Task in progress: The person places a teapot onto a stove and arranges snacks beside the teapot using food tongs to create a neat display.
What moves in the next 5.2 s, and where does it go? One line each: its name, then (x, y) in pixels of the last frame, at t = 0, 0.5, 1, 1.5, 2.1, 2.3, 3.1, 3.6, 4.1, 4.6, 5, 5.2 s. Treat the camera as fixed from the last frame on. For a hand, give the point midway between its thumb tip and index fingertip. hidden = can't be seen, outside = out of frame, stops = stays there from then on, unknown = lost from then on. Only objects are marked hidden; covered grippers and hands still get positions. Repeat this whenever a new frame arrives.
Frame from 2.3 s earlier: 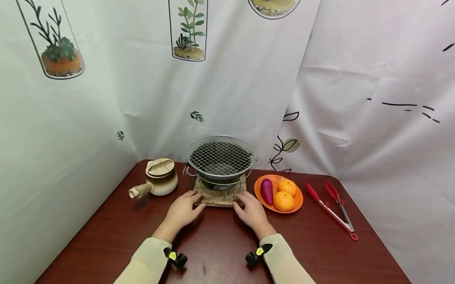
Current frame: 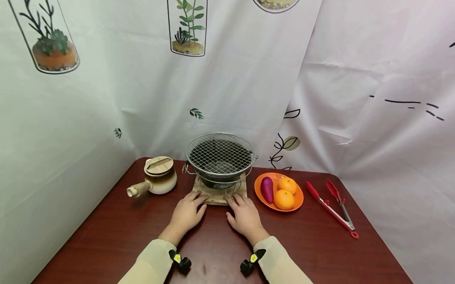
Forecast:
left hand: (202, 203) (202, 202) (177, 184) (147, 175) (135, 181) (135, 182) (141, 185) stops

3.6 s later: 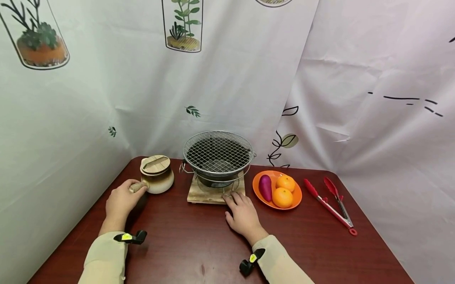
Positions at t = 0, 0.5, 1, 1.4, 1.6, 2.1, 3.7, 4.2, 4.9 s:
ceramic teapot with wooden lid and side handle: (157, 175) (157, 175) (157, 175) (157, 175) (157, 175) (158, 175) (157, 162) (157, 154) (159, 144)
left hand: (136, 186) (135, 186) (135, 187) (135, 187) (135, 187) (136, 186) (134, 171) (133, 163) (134, 152)

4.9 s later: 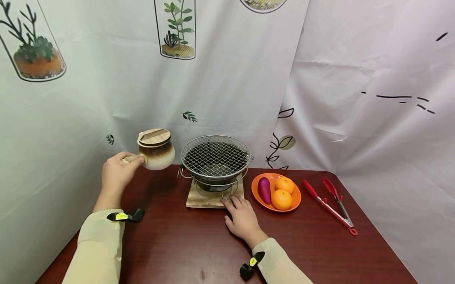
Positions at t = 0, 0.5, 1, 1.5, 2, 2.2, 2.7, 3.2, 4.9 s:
ceramic teapot with wooden lid and side handle: (156, 150) (157, 146) (159, 141) (166, 136) (176, 132) (181, 131) (191, 130) (200, 127) (212, 133)
left hand: (132, 158) (133, 154) (135, 148) (142, 142) (153, 138) (159, 136) (169, 132) (179, 131) (192, 138)

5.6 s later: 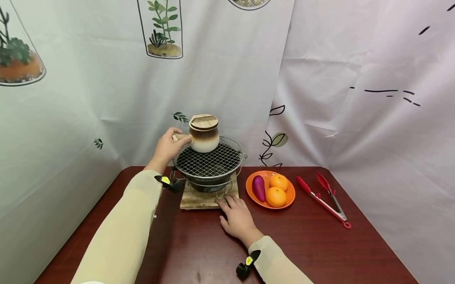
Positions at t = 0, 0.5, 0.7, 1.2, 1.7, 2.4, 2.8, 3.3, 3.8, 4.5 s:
left hand: (181, 135) (177, 134) (175, 133) (164, 138) (159, 153) (171, 184) (181, 194) (194, 203) (199, 207) (202, 210)

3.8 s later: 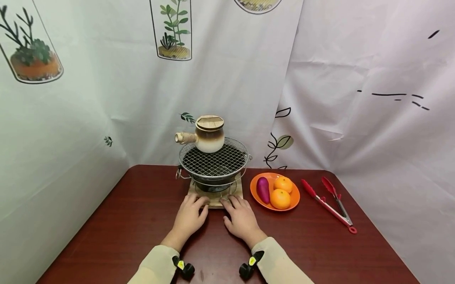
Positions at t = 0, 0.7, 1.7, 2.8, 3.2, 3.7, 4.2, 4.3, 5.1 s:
right hand: (219, 211) (219, 210) (224, 207) (264, 202) (284, 198) (304, 198) (325, 200) (329, 200) (333, 206)

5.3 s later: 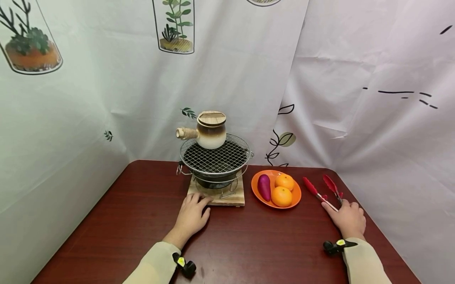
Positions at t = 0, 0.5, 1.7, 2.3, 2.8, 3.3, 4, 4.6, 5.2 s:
red and steel food tongs: (331, 200) (332, 200) (323, 193) (315, 197) (310, 197) (311, 194) (306, 187) (293, 176) (289, 169)
orange mandarin: (284, 182) (284, 182) (284, 182) (284, 182) (284, 182) (287, 177) (282, 164) (272, 154) (268, 146)
right hand: (335, 207) (335, 205) (327, 198) (317, 201) (312, 202) (312, 200) (307, 190) (294, 181) (291, 174)

